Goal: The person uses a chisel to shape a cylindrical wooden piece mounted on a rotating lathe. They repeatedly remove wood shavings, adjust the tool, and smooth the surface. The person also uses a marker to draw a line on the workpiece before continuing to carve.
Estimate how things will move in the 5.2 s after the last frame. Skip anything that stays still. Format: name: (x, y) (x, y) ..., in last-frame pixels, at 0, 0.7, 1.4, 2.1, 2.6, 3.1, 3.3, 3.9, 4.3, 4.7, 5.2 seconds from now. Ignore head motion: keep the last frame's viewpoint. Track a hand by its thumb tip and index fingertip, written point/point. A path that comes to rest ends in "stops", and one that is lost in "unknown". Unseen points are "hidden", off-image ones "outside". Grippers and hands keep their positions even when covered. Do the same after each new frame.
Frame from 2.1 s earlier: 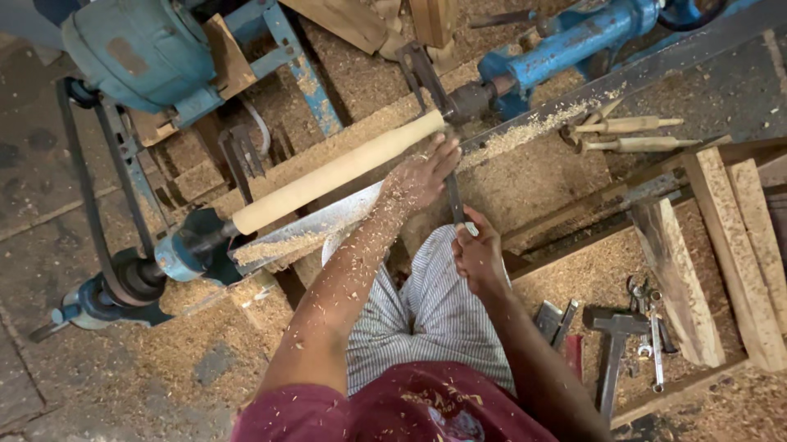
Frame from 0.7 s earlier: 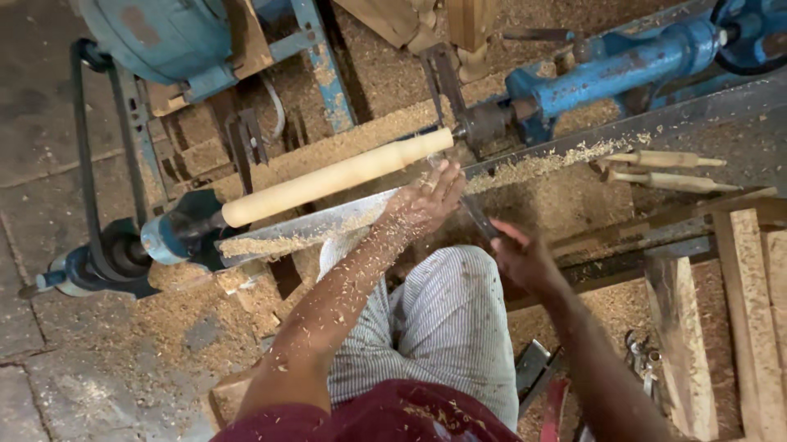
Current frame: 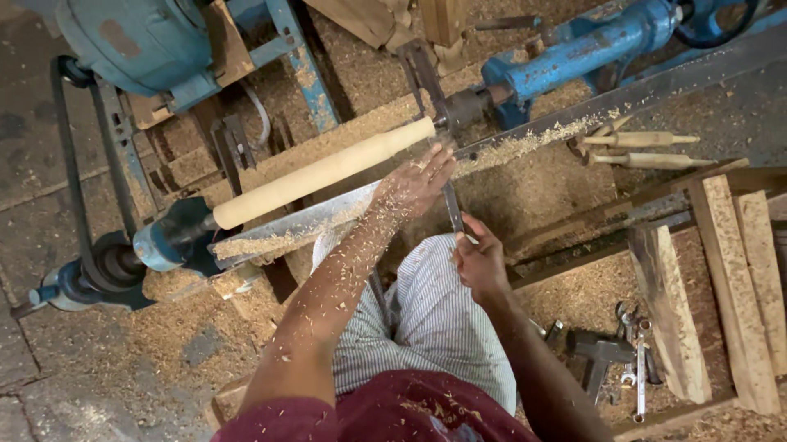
long dark steel gouge: (454, 211) (462, 207) (460, 208) (451, 211) (449, 206) (446, 203) (447, 214) (449, 212) (447, 207) (441, 213) (437, 215)
left hand: (434, 190)/(450, 160) (435, 185)/(447, 158) (433, 192)/(435, 167) (433, 186)/(448, 159) (432, 181)/(452, 154) (427, 182)/(446, 151) (428, 192)/(443, 165) (417, 196)/(426, 174) (419, 201)/(428, 174) stops
right hand: (458, 236)/(458, 216) (472, 234)/(468, 213) (476, 231)/(473, 213) (454, 234)/(455, 215) (452, 232)/(456, 211) (448, 228)/(451, 209) (450, 238)/(448, 216) (464, 234)/(460, 214) (466, 236)/(460, 215) (452, 240)/(451, 219) (445, 243)/(443, 221)

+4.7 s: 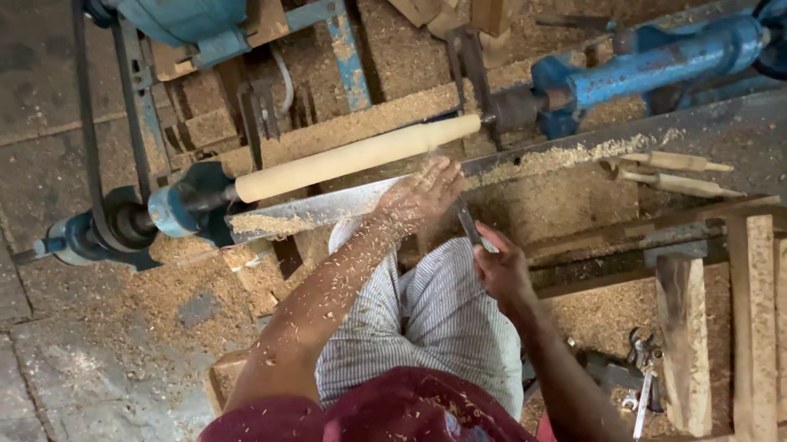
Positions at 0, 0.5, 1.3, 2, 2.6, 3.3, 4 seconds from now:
long dark steel gouge: (467, 221) (464, 223) (470, 224) (482, 217) (490, 204) (475, 222) (461, 221)
left hand: (444, 205)/(458, 179) (443, 203)/(465, 179) (447, 199)/(467, 177) (457, 210)/(466, 175) (463, 205)/(463, 170) (446, 195)/(461, 174) (443, 192)/(467, 166)
right hand: (476, 252)/(476, 229) (469, 254)/(469, 231) (472, 253)/(475, 229) (501, 246)/(495, 221) (513, 230)/(504, 207) (489, 250)/(488, 227) (462, 250)/(467, 224)

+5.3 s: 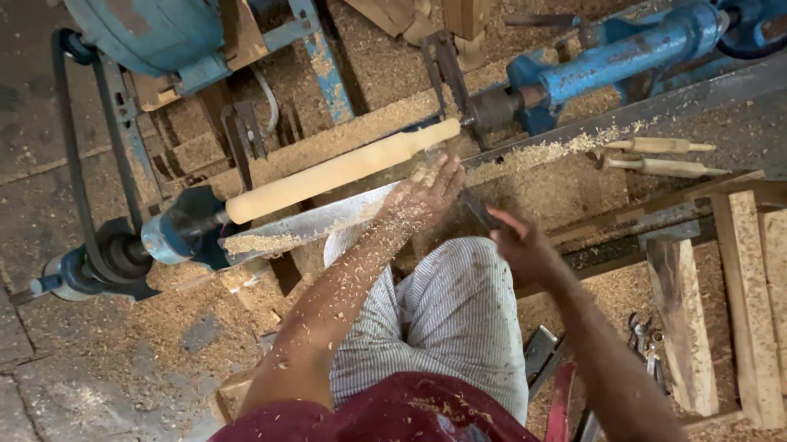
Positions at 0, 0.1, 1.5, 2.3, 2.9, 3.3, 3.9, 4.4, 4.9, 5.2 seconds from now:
left hand: (447, 193)/(456, 166) (449, 191)/(456, 167) (448, 189)/(470, 163) (458, 192)/(461, 162) (448, 192)/(462, 167) (450, 192)/(464, 167) (450, 189)/(455, 166) (450, 189)/(461, 164) (445, 186)/(469, 160) (432, 212)/(440, 180)
right hand: (495, 236)/(488, 212) (498, 235)/(491, 211) (478, 241)/(478, 217) (503, 229)/(495, 206) (473, 240)/(474, 217) (479, 241)/(480, 217) (505, 226)/(497, 206) (484, 236)/(484, 216) (473, 235)/(476, 213) (495, 246)/(494, 236)

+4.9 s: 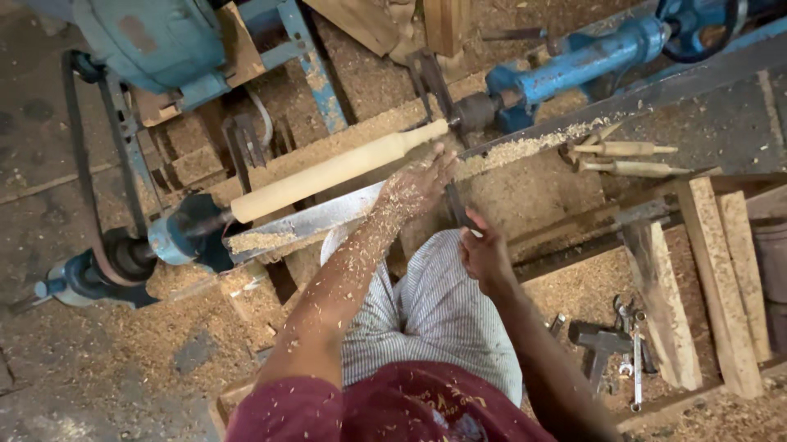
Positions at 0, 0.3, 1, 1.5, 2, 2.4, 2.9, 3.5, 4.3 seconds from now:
long dark steel gouge: (456, 205) (469, 204) (442, 206) (445, 210) (447, 211) (445, 213) (445, 214) (445, 214) (438, 221)
left hand: (433, 187)/(455, 161) (423, 208)/(430, 178) (392, 203)/(420, 185) (422, 201)/(432, 180) (418, 203)/(430, 179) stops
right hand: (462, 229)/(463, 210) (483, 241)/(481, 232) (457, 237)/(454, 218) (466, 236)/(456, 214) (465, 235)/(457, 213) (462, 237)/(455, 216) (458, 233)/(451, 213) (460, 237)/(456, 218) (442, 241)/(442, 220)

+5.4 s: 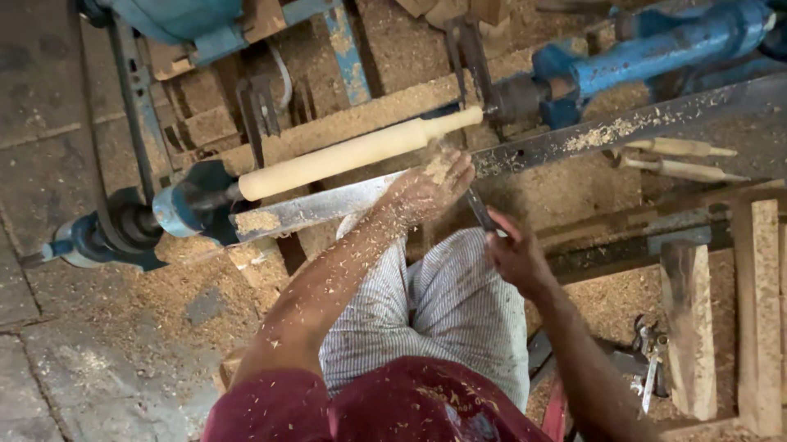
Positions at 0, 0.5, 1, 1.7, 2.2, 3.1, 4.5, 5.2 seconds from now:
long dark steel gouge: (478, 209) (476, 211) (467, 211) (560, 358) (573, 363) stops
flat steel chisel: (542, 372) (542, 372) (542, 372) (542, 372) (542, 372) (529, 319) (537, 168) (516, 193)
left hand: (449, 189)/(466, 167) (447, 194)/(464, 171) (446, 187)/(468, 166) (472, 225)/(479, 182) (489, 267)/(491, 245) (570, 279)/(592, 236) (496, 180)/(519, 143) (506, 178)/(503, 155)
right hand: (490, 240)/(486, 216) (487, 239)/(484, 216) (467, 242)/(467, 218) (536, 386)/(551, 368) (514, 390)/(527, 374) (537, 332)/(530, 333) (556, 197)/(545, 183) (522, 227)/(520, 209)

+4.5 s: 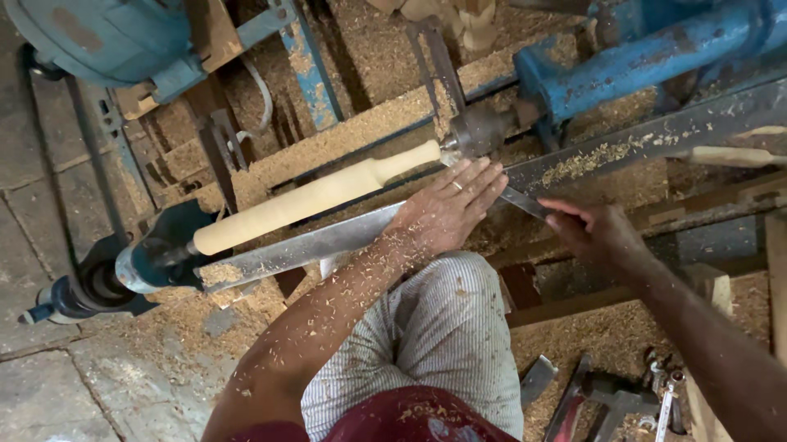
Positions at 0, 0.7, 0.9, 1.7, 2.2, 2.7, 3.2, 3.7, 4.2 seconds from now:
flat steel chisel: (523, 203) (496, 235) (485, 248) (434, 269) (435, 263) (437, 265) (438, 264) (445, 265) (454, 265)
left hand: (478, 215)/(501, 174) (483, 219)/(481, 190) (480, 216)/(475, 196) (464, 209)/(458, 204) (449, 261)/(461, 213) (449, 245)/(464, 204) (454, 238)/(467, 201) (457, 237)/(470, 202) (461, 239)/(473, 200)
right hand: (555, 222)/(545, 201) (516, 256)/(515, 233) (501, 266)/(503, 243) (439, 278)/(449, 254) (448, 270)/(437, 276) (441, 272)/(451, 240) (443, 273)/(449, 241) (449, 273)/(458, 241) (460, 269)/(465, 243)

